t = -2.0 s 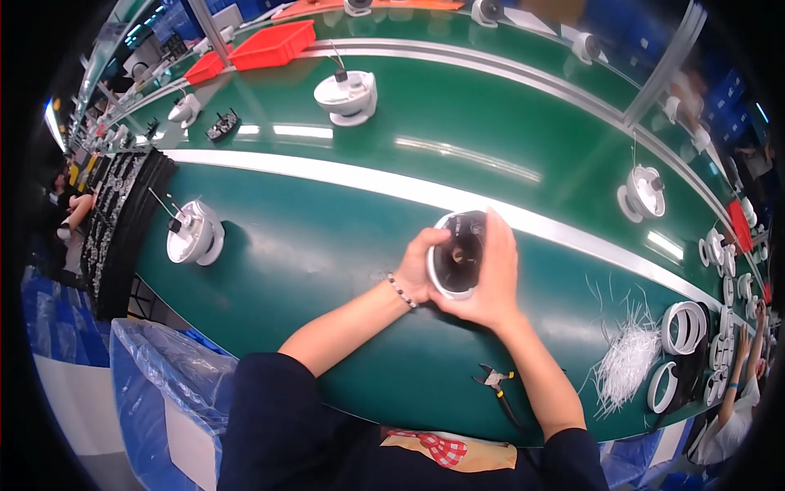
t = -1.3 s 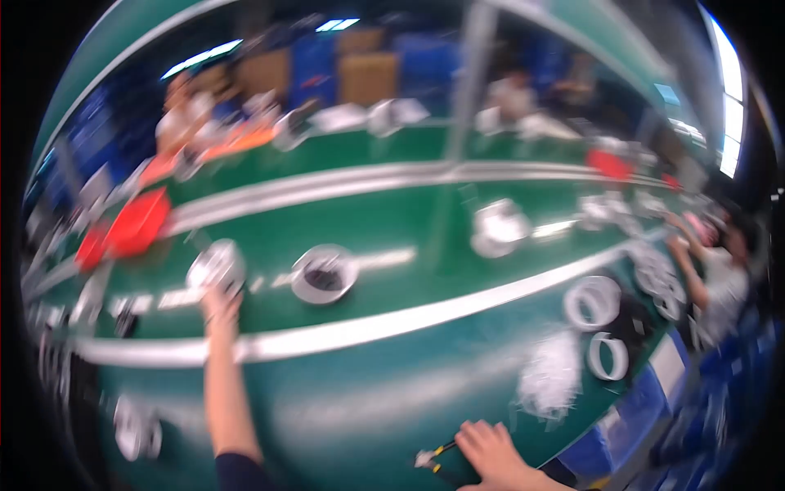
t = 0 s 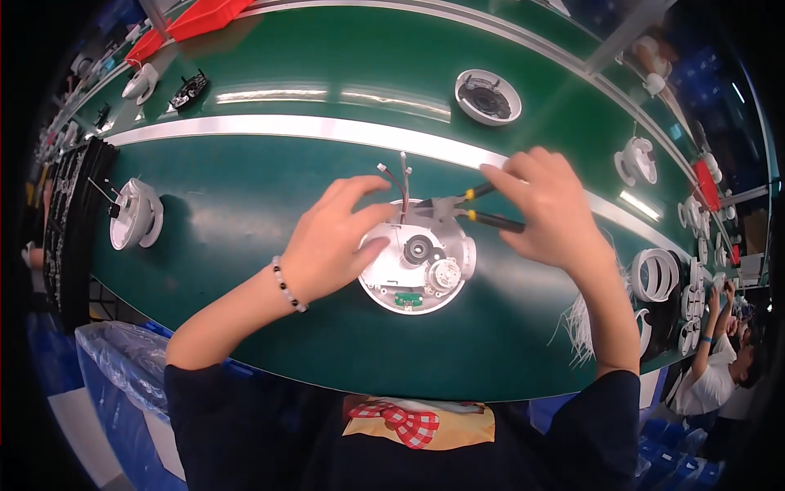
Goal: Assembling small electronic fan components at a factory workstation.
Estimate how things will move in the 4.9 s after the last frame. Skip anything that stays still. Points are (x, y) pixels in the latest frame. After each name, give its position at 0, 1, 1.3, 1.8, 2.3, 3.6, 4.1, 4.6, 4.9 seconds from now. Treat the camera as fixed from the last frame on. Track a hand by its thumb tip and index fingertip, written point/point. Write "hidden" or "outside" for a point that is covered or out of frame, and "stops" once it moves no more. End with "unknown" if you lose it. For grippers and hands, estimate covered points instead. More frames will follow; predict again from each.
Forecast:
black and yellow cutting pliers: (469, 206) (585, 255) (577, 300) (575, 300) (568, 306) (449, 341) (426, 330) (408, 324) (408, 324)
white fan base with wires: (415, 258) (426, 253) (422, 252) (387, 102) (486, 114) (508, 65) (481, 67) stops
black disc with circuit board: (189, 91) (189, 91) (189, 91) (189, 91) (189, 91) (189, 91) (189, 91) (283, 93) (283, 89)
left hand: (381, 238)/(392, 213) (405, 215)/(409, 185) (406, 329)/(414, 308) (307, 119)/(353, 109) (394, 83)/(412, 92) (481, 95)/(486, 84) (386, 43)/(372, 24) (273, 87)/(263, 73) (269, 91)/(272, 84)
right hand: (514, 218)/(496, 173) (586, 272)/(597, 240) (568, 313)/(584, 284) (561, 312)/(579, 282) (556, 319)/(574, 290) (462, 353)/(472, 326) (442, 354)/(457, 313) (624, 333)/(634, 331) (613, 344)/(617, 347)

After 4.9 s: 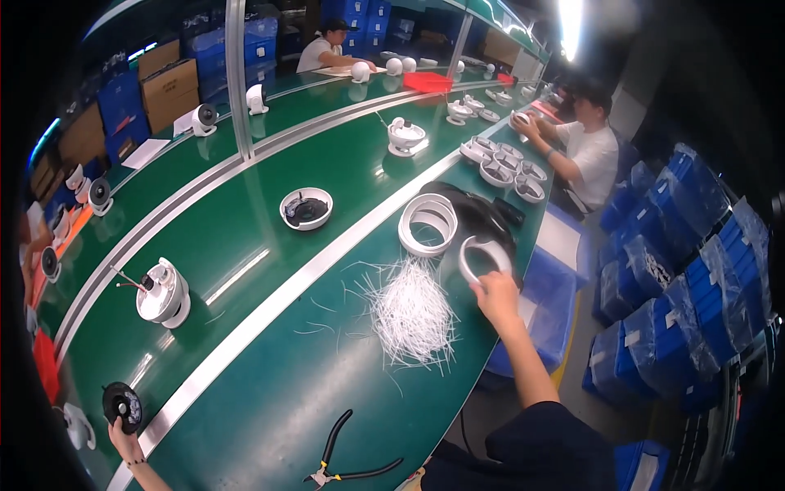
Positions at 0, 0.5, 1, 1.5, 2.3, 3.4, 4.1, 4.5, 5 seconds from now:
black and yellow cutting pliers: (332, 470) (332, 470) (332, 470) (332, 470) (332, 470) (332, 470) (332, 470) outside (223, 441)
black disc with circuit board: (123, 406) (150, 405) (133, 435) (146, 460) (145, 488) (150, 415) (110, 384) stops
white plastic ring: (486, 261) (262, 407) (224, 393) (168, 431) (164, 466) (150, 409) (109, 382) stops
left hand: (119, 414)/(115, 406) (175, 403)/(152, 383) (174, 419)/(149, 401) (160, 443)/(175, 401) (145, 443)/(167, 411) (134, 411)/(144, 393) (94, 426)/(100, 426) (83, 408)/(84, 402) (185, 490)/(176, 468)
right hand: (474, 289)/(479, 286) (300, 434)/(296, 427) (247, 420)/(233, 340) (203, 455)/(183, 357) (208, 485)/(172, 389) (221, 466)/(189, 405) outside/(297, 480) outside/(310, 489) (228, 452)/(180, 429)

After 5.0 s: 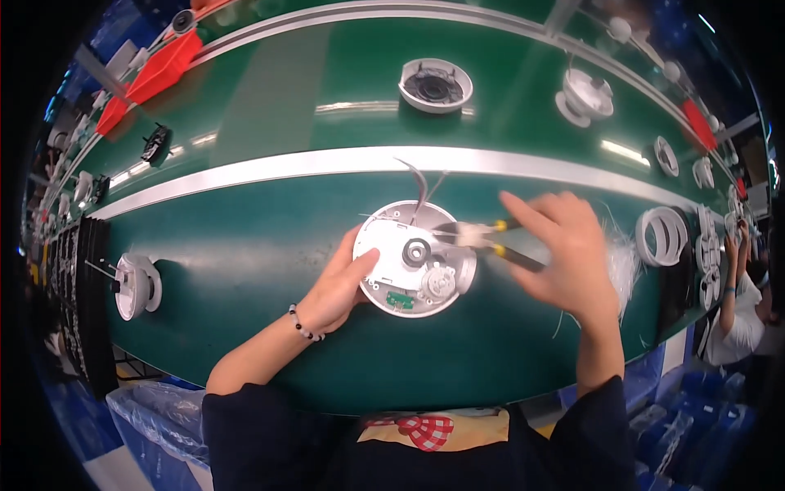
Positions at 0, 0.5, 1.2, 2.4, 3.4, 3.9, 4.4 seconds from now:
black and yellow cutting pliers: (494, 238) (462, 234) (450, 227) (456, 228) (411, 327) (399, 327) (399, 327)
white fan base with wires: (413, 259) (413, 272) (394, 269) (467, 237) (386, 165) (368, 75) (368, 75)
white plastic ring: (664, 234) (664, 234) (664, 234) (664, 234) (664, 234) (664, 234) (640, 224)
left hand: (371, 242)/(368, 214) (374, 230)/(372, 226) (369, 231)/(367, 230) (367, 218)/(366, 219) (322, 154)/(337, 148) (306, 101)/(313, 105) (295, 242)/(312, 214)
right hand: (522, 256)/(513, 200) (494, 251)/(488, 202) (482, 241)/(475, 193) (480, 243)/(492, 215) (426, 351)/(434, 320) (582, 258)/(597, 242) (644, 248)/(648, 251)

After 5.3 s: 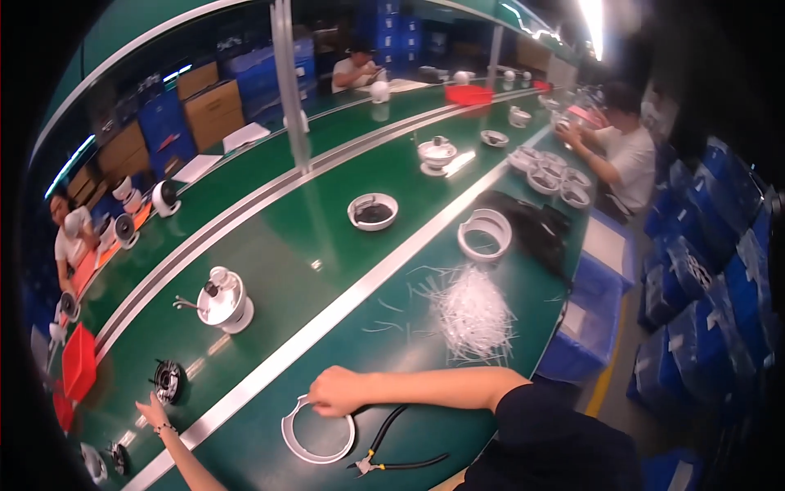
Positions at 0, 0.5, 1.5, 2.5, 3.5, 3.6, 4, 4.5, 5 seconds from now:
black disc with circuit board: (167, 381) (177, 373) (208, 441) (245, 449) (235, 463) (239, 455) (257, 412) (201, 364) (238, 347)
white plastic ring: (319, 428) (314, 422) (301, 444) (253, 437) (237, 464) (239, 455) (250, 409) (200, 360) (236, 346)
left hand: (150, 396)/(136, 399) (167, 381)/(154, 384) (234, 435)/(220, 430) (211, 444)/(244, 412) (211, 460)/(227, 424) (212, 451)/(227, 419) (215, 401)/(232, 382) (173, 350)/(185, 345) (147, 396)/(142, 376)
right hand: (320, 407)/(324, 400) (312, 413)/(319, 407) (341, 475)/(273, 422) (273, 466)/(239, 388) (259, 481)/(223, 422) (259, 475)/(226, 413) (257, 439)/(242, 367) (456, 470)/(420, 404) (755, 345)/(759, 324)

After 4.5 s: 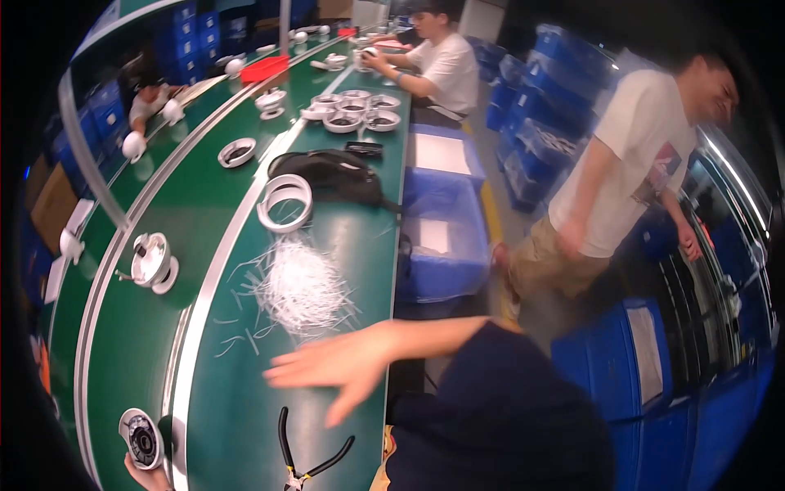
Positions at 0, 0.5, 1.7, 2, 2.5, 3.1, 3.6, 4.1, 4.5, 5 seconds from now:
black disc with circuit board: (142, 441) (135, 403) stops
white plastic ring: (141, 438) (133, 402) stops
white plastic ring: (285, 201) (285, 201) (285, 201) (282, 205) (194, 364) (216, 460) (203, 452) (192, 441) (203, 490) (194, 475)
left hand: (126, 446)/(130, 436) outside/(119, 481) outside outside outside outside outside outside outside/(188, 488) outside/(175, 469)
right hand: (344, 423)/(278, 377) (637, 188)/(633, 167) (330, 188)/(341, 173) (310, 179)/(321, 177) (202, 321)/(214, 314) (249, 467)/(179, 435) (235, 463)/(171, 443) (188, 456)/(173, 426) outside/(167, 464) outside/(158, 446)

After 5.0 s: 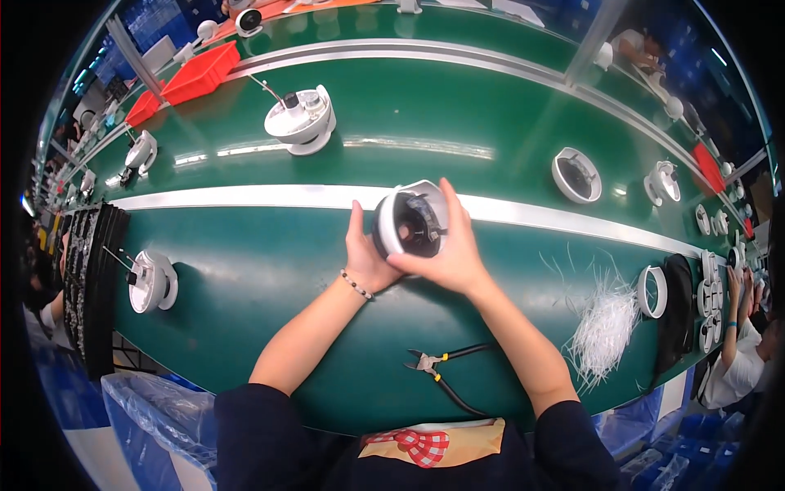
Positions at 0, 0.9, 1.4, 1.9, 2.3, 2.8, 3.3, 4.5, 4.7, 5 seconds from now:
black and yellow cutting pliers: (439, 367) (439, 367) (439, 367) (439, 367) (439, 367) (439, 367) (439, 367) (593, 376) (501, 256) (408, 251)
white fan base with wires: (300, 120) (300, 120) (300, 120) (300, 120) (300, 120) (300, 120) (300, 120) (423, 220) (398, 274) (371, 284)
black disc with circuit board: (408, 226) (403, 242) (397, 239) (381, 224) (378, 230) (399, 234) (425, 239) (302, 129) stops
white plastic ring: (413, 223) (400, 241) (394, 242) (378, 227) (374, 234) (397, 240) (403, 249) (303, 125) stops
left hand: (361, 201)/(415, 199) (375, 201)/(419, 203) (367, 214)/(406, 210) (348, 175)/(398, 187) (340, 178)/(393, 192) (382, 269)/(399, 190) (389, 264)/(407, 219) (389, 210)/(401, 175) (360, 260)/(364, 209) (339, 253)/(341, 246)
right hand: (397, 260)/(450, 183) (387, 280)/(427, 193) (387, 277)/(413, 189) (365, 267)/(398, 174) (361, 274)/(393, 181) (410, 308)/(444, 183) (431, 209)/(433, 209) (557, 430)/(564, 365) (529, 316)/(535, 244) (469, 300)/(436, 225)

